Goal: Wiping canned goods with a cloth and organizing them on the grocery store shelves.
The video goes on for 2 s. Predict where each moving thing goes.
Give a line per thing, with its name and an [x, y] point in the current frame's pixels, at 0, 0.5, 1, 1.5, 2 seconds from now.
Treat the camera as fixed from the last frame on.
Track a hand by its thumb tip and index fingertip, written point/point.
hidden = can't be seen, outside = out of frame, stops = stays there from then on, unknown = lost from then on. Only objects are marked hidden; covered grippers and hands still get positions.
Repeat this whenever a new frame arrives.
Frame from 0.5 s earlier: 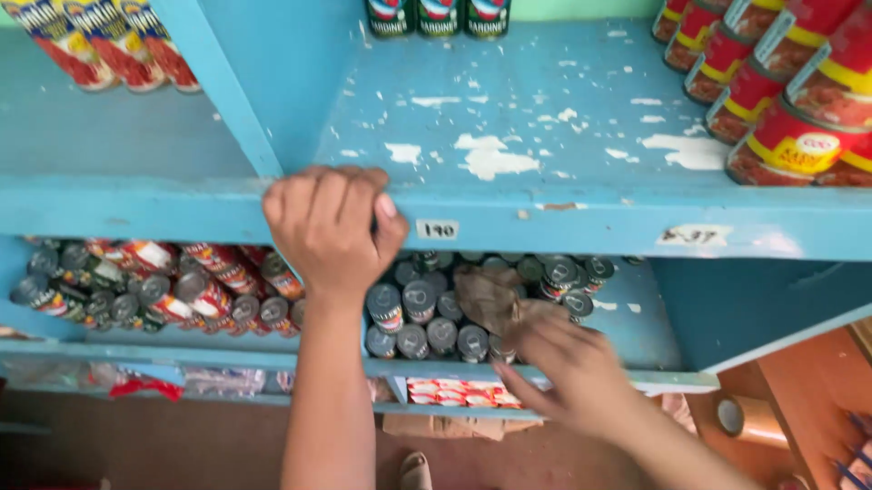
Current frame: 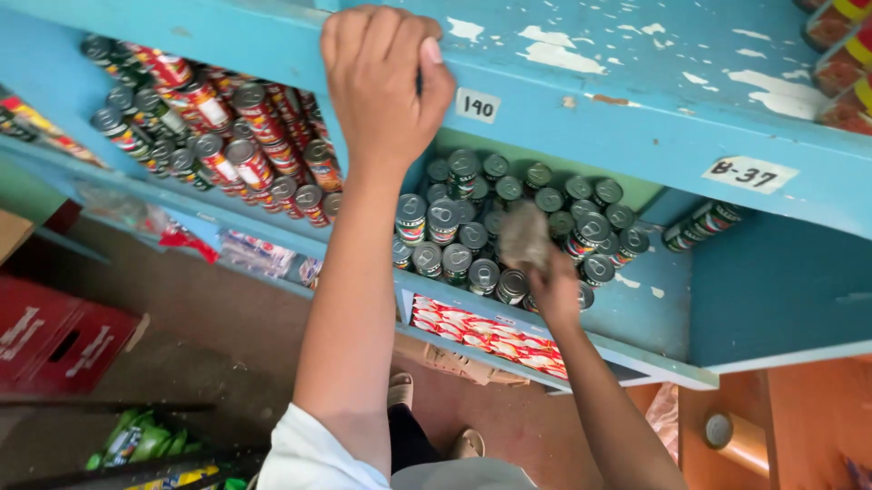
gray-brown cloth: [525, 238] [610, 446] [638, 471] [582, 429] [574, 408]
green sardine can: [587, 235] [587, 235] [581, 234] [549, 427] [538, 414]
left hand: [437, 45]/[436, 36] [499, 248]/[496, 215] [589, 254]/[572, 227] [546, 445]/[560, 394] [519, 411]/[555, 381]
right hand: [536, 276]/[546, 247] [620, 451]/[616, 429] [651, 481]/[658, 467] [573, 444]/[599, 422] [558, 421]/[581, 399]

